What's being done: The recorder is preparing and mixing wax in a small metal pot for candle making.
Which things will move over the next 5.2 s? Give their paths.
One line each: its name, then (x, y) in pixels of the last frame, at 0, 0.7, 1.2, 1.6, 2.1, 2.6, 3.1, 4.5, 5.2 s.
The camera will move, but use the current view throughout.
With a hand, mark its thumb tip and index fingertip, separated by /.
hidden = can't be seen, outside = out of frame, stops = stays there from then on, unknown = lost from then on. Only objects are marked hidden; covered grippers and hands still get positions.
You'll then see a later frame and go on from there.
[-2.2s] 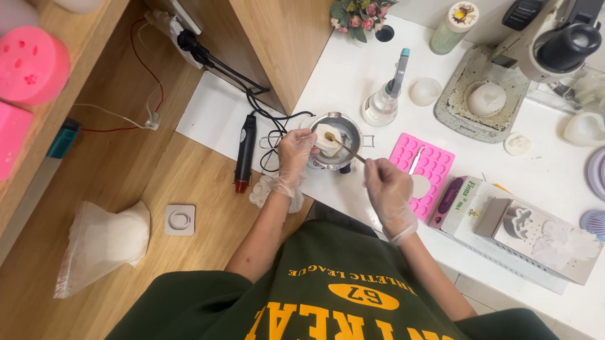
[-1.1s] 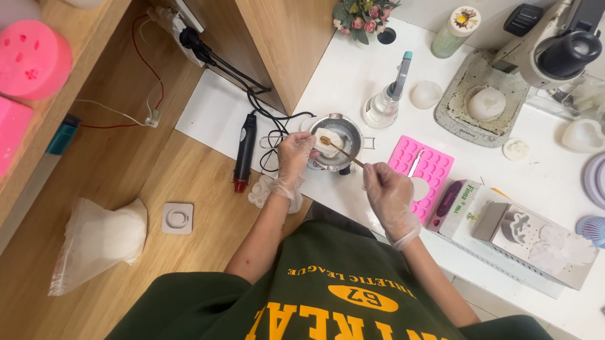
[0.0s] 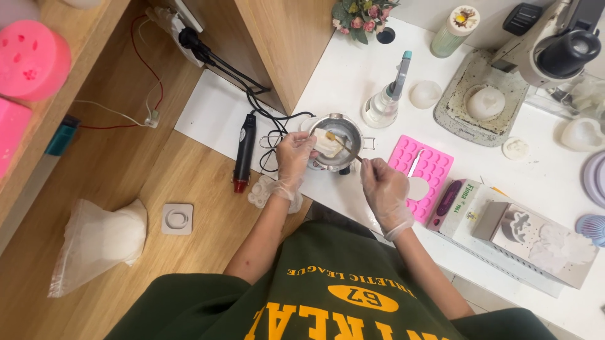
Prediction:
small gold metal spoon: (347, 149) (353, 155) (345, 154) (354, 154) (355, 150) (357, 152) (353, 153) (357, 149) (361, 154)
white molded wax piece: (326, 143) (321, 137) (321, 131) (320, 133) (317, 132) (320, 131) (317, 132) (326, 139) (326, 139)
right hand: (364, 161)/(367, 172) (372, 159)/(367, 169) (364, 169)/(367, 178) (363, 161)/(368, 169) (376, 159)/(371, 173) (367, 162)/(371, 171) (373, 158)/(368, 172) (378, 159)/(371, 175) (370, 161)/(374, 169)

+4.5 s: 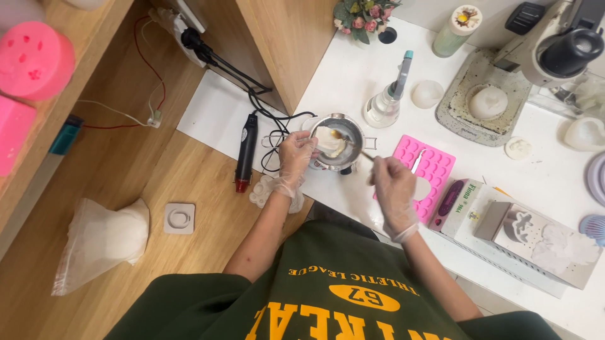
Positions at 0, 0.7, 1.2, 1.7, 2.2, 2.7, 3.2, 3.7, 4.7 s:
small gold metal spoon: (357, 148) (361, 153) (356, 149) (360, 156) (355, 157) (363, 153) (357, 157) (342, 157) (360, 152)
right hand: (378, 159)/(372, 174) (370, 160)/(374, 168) (375, 160)/(371, 175) (370, 167)/(374, 179) (374, 161)/(370, 174) (381, 165)/(373, 177) (373, 161)/(367, 175) (361, 172)/(361, 185) (379, 162)/(373, 177)

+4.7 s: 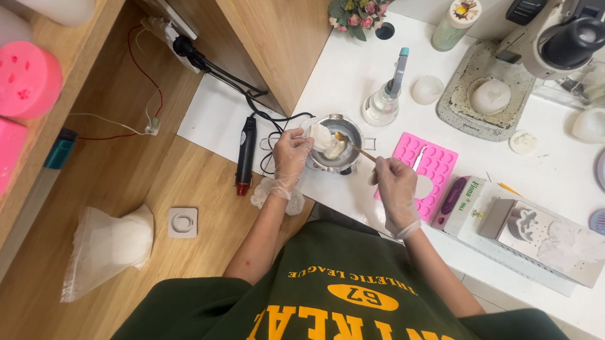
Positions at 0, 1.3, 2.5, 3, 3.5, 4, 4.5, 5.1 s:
small gold metal spoon: (359, 149) (345, 148) (346, 151) (357, 151) (348, 150) (359, 152) (349, 148) (362, 150)
right hand: (379, 159)/(374, 174) (365, 161)/(363, 170) (359, 167)/(365, 178) (369, 155)/(368, 168) (366, 163)/(370, 174) (369, 155)/(371, 164) (368, 162)/(369, 173) (374, 154)/(376, 167)

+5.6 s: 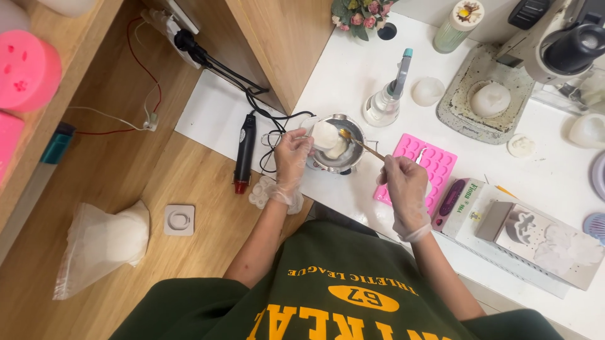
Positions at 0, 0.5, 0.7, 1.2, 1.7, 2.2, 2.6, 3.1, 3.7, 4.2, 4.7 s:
small gold metal spoon: (365, 147) (361, 141) (360, 151) (360, 148) (350, 154) (357, 152) (354, 153) (360, 156) (360, 154) (355, 155) (351, 157)
white molded wax piece: (325, 135) (328, 145) (321, 143) (321, 138) (327, 134) (317, 132) (322, 131) (323, 130) (326, 145) (334, 148) (322, 143)
left hand: (311, 138)/(306, 131) (314, 142)/(311, 138) (311, 143)/(305, 136) (307, 139)/(302, 134) (317, 137)/(311, 132) (314, 139)/(305, 130) (317, 138)/(308, 131) (318, 136)/(310, 131) (313, 140)/(309, 138) (323, 141)/(318, 139) (317, 143)/(309, 136)
right hand: (388, 158)/(382, 172) (374, 152)/(380, 163) (368, 154)/(371, 162) (384, 157)/(378, 172) (367, 168)/(370, 176) (371, 154)/(370, 169) (372, 164)/(368, 180) (370, 166)/(372, 174) (377, 162)/(372, 177) (367, 167)/(371, 177) (368, 161)/(364, 173)

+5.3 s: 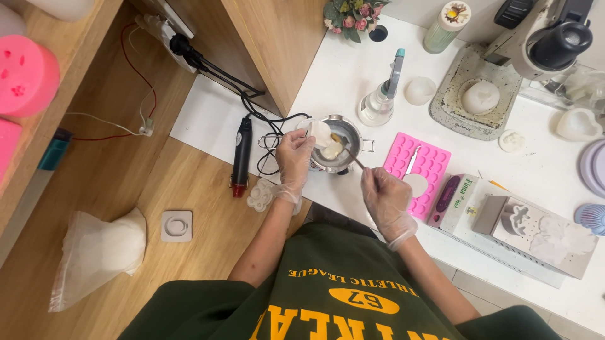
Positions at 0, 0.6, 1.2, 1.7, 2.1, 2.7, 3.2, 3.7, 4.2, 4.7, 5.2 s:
white molded wax piece: (320, 134) (315, 130) (320, 130) (318, 139) (327, 143) (323, 144) (328, 146) (329, 146) (326, 147) (326, 139) (319, 136)
right hand: (367, 169)/(371, 180) (377, 163)/(370, 174) (365, 171)/(369, 182) (367, 163)/(363, 175) (367, 165)/(366, 179) (371, 154)/(371, 169) (370, 159)/(367, 172) (373, 155)/(378, 165) (378, 156)/(376, 170) (374, 160)/(379, 173) (374, 160)/(369, 172)

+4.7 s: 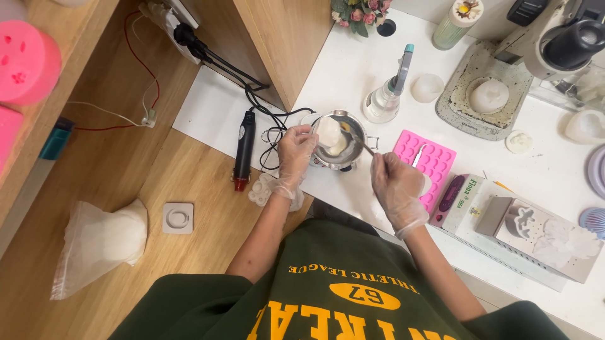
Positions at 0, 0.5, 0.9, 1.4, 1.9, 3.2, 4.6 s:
small gold metal spoon: (362, 144) (357, 150) (349, 149) (359, 143) (361, 151) stops
flat white round disc: (424, 184) (424, 184) (424, 184) (424, 184) hidden (338, 127) (338, 129)
left hand: (317, 136)/(312, 129) (313, 137)/(306, 129) (316, 135)/(310, 128) (315, 136)/(308, 128) (319, 138)/(311, 128) (321, 138)/(321, 131) (329, 132)/(326, 124)
right hand: (377, 155)/(381, 168) (376, 155)/(371, 167) (370, 164)/(374, 175) (367, 144)/(370, 156) (414, 183)/(422, 179) (346, 119)/(347, 115) (343, 130)/(336, 129)

